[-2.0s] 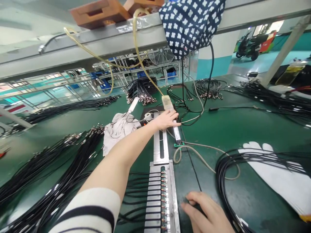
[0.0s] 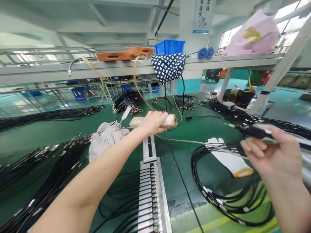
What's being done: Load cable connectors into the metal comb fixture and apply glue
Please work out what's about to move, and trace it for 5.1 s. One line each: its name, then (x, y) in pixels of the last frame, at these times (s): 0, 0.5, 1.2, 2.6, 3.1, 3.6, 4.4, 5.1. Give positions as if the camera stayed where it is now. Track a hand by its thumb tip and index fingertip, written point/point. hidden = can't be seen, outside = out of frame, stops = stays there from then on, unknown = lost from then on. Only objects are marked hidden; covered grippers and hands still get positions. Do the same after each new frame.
glue syringe with white label and green cap: (282, 137) (232, 151) (215, 162) hidden (177, 164) (175, 166) stops
tape-wrapped cardboard sleeve: (153, 121) (158, 131) stops
left hand: (168, 129)/(168, 119) (160, 137)/(166, 137) (115, 199)/(125, 182) (140, 186)/(142, 172) (145, 189)/(143, 174) stops
right hand: (268, 126)/(265, 129) (220, 142)/(213, 144) (197, 157)/(199, 161) unknown

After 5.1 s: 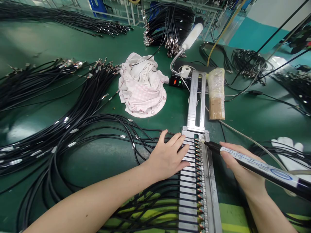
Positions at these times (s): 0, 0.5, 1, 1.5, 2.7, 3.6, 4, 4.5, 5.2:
glue syringe with white label and green cap: (257, 167) (255, 167) (256, 168) (256, 168) (257, 170) (258, 169) (257, 169) (269, 175) (261, 174)
right hand: (221, 151)/(220, 144) (221, 151)/(220, 144) (222, 150)/(221, 145) (222, 151)/(220, 146) (222, 152)/(221, 147) (223, 152)/(222, 147) (223, 152)/(222, 148) (232, 155)/(228, 150) (224, 154)/(222, 151)

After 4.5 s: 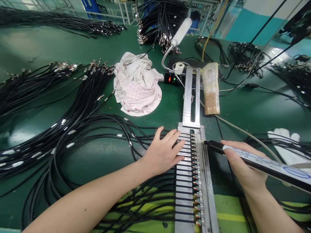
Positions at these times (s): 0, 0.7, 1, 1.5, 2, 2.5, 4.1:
glue syringe with white label and green cap: (260, 165) (252, 164) (252, 162) (252, 162) (264, 166) (254, 165) (261, 167)
right hand: (225, 147)/(222, 143) (218, 147)/(216, 144) (218, 148)/(216, 145) (218, 148)/(216, 145) (227, 149)/(226, 145) (218, 150)/(216, 146) (227, 151)/(223, 149)

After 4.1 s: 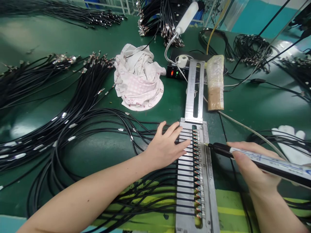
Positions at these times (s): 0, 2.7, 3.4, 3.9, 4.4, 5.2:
glue syringe with white label and green cap: (267, 163) (267, 174) (266, 173) (265, 174) (271, 183) (266, 181)
left hand: (185, 150)/(187, 141) (187, 153)/(184, 149) (185, 152)/(184, 149) (185, 150)/(184, 149) (190, 164)/(186, 154) (189, 161)/(184, 154)
right hand: (231, 147)/(227, 145) (229, 155)/(224, 150) (225, 155)/(223, 151) (227, 156)/(224, 152) (227, 161)/(225, 157) (226, 161)/(224, 158)

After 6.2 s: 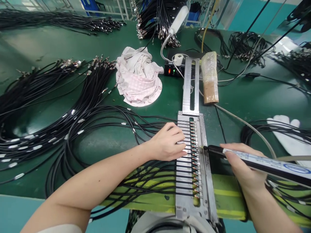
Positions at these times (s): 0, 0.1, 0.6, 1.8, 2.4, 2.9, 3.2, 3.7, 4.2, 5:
glue syringe with white label and green cap: (260, 163) (260, 163) (255, 161) hidden (256, 166) (255, 167) (255, 167) (255, 167) (265, 169) (258, 170)
left hand: (187, 152)/(180, 147) (187, 153)/(180, 148) (187, 153)/(180, 147) (186, 151)/(179, 149) (187, 154)/(180, 152) (186, 154)/(180, 152) (186, 154)/(180, 152) (186, 154)/(180, 152) (187, 154)/(180, 152) (188, 157)/(178, 155)

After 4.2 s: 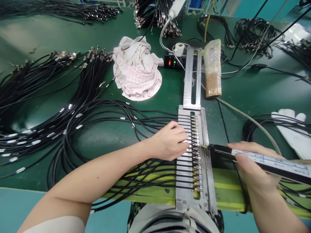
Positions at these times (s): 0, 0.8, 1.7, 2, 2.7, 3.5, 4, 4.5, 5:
glue syringe with white label and green cap: (270, 164) (262, 165) (265, 165) (286, 172) (271, 170) (269, 170) (268, 168) (282, 170) (305, 191)
left hand: (187, 149)/(180, 147) (188, 152)/(178, 150) (188, 152)/(180, 150) (188, 152)/(181, 150) (179, 173)/(181, 155) (178, 168)/(181, 155) (179, 168)/(181, 154) (179, 167)/(181, 155) (183, 193)/(182, 165)
right hand: (233, 150)/(230, 148) (223, 153)/(220, 150) (224, 152)/(223, 152) (236, 154)/(234, 152) (223, 155)/(220, 156) (224, 158)/(222, 159) (224, 156)/(221, 157) (233, 154)/(231, 151) (251, 169)/(244, 162)

